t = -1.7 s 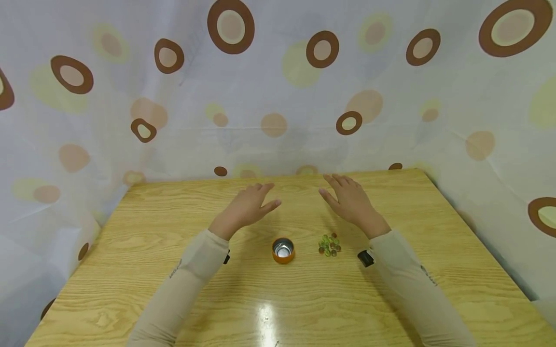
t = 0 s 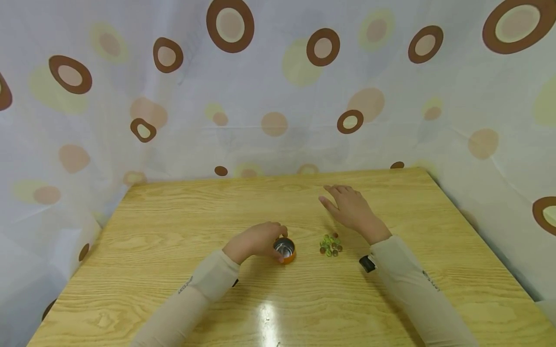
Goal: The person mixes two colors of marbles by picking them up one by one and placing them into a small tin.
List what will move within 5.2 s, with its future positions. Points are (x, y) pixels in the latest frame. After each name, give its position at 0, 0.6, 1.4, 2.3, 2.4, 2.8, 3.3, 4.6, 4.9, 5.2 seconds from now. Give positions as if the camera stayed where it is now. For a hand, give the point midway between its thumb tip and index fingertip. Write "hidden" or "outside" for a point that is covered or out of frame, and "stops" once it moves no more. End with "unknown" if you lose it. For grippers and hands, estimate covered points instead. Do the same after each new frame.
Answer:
brown glass marble: (335, 235) (335, 235) (335, 235) (336, 234) (336, 234) (336, 233) (330, 223) (286, 236) (285, 240) hidden
right hand: (327, 192) (327, 194) (336, 220) unknown

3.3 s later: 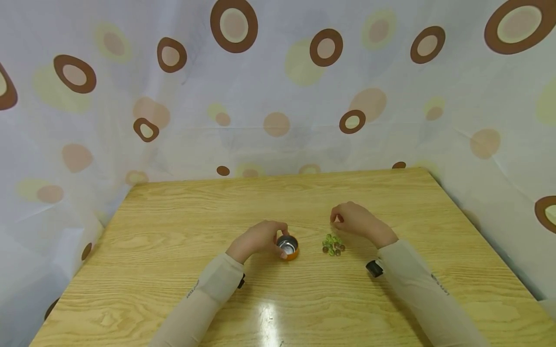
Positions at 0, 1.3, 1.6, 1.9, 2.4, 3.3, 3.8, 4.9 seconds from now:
brown glass marble: (333, 223) (289, 235) (288, 239) hidden hidden hidden hidden hidden
green glass marble: (329, 236) (329, 236) (329, 236) (329, 236) (329, 236) (329, 234) (327, 233) (294, 232)
right hand: (336, 222) (294, 236) (296, 235) (301, 229) (323, 225) (332, 232) (329, 231) (299, 231)

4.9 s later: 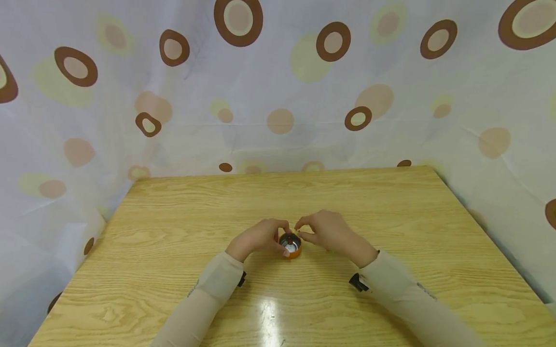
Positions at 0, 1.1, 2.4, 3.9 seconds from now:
green glass marble: (297, 230) (289, 247) hidden hidden
green glass marble: hidden hidden (345, 238) (311, 227)
right hand: (302, 230) (314, 226) (348, 234) (315, 227)

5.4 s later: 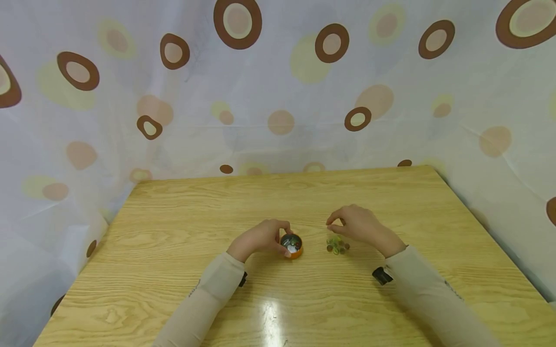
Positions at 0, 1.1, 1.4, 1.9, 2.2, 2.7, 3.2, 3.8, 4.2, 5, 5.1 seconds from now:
green glass marble: (338, 237) (338, 234) (339, 233) (329, 225) (312, 227) (296, 237) (292, 240) hidden hidden hidden hidden
right hand: (332, 226) (342, 231) (343, 230) (333, 225) (316, 227) (301, 237) (299, 238) (315, 227) (332, 230) (339, 234) (339, 234)

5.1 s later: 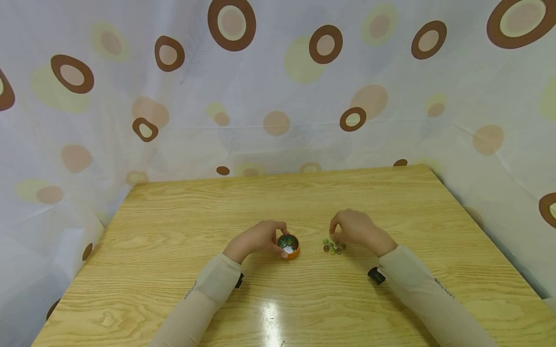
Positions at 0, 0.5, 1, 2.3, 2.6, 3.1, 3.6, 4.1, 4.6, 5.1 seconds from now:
green glass marble: (332, 237) (330, 234) (315, 229) (290, 241) (289, 247) hidden hidden hidden hidden hidden
right hand: (335, 234) (334, 232) (320, 229) (296, 239) (302, 233) (316, 228) (336, 234) (340, 238) (339, 236) (337, 234)

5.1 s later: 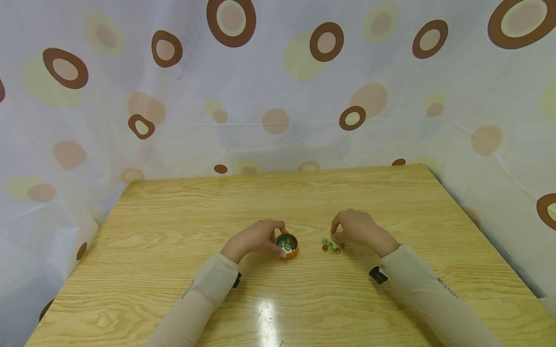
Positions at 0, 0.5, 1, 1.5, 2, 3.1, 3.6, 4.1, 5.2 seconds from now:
green glass marble: (333, 235) (318, 227) (302, 231) (292, 238) (290, 239) hidden hidden hidden hidden
brown glass marble: (342, 246) (342, 246) (342, 246) (342, 246) (342, 246) (342, 246) (342, 246) (341, 244) (328, 236)
right hand: (336, 234) (321, 226) (307, 229) (298, 237) (296, 238) (324, 232) (346, 239) (345, 243) (332, 235)

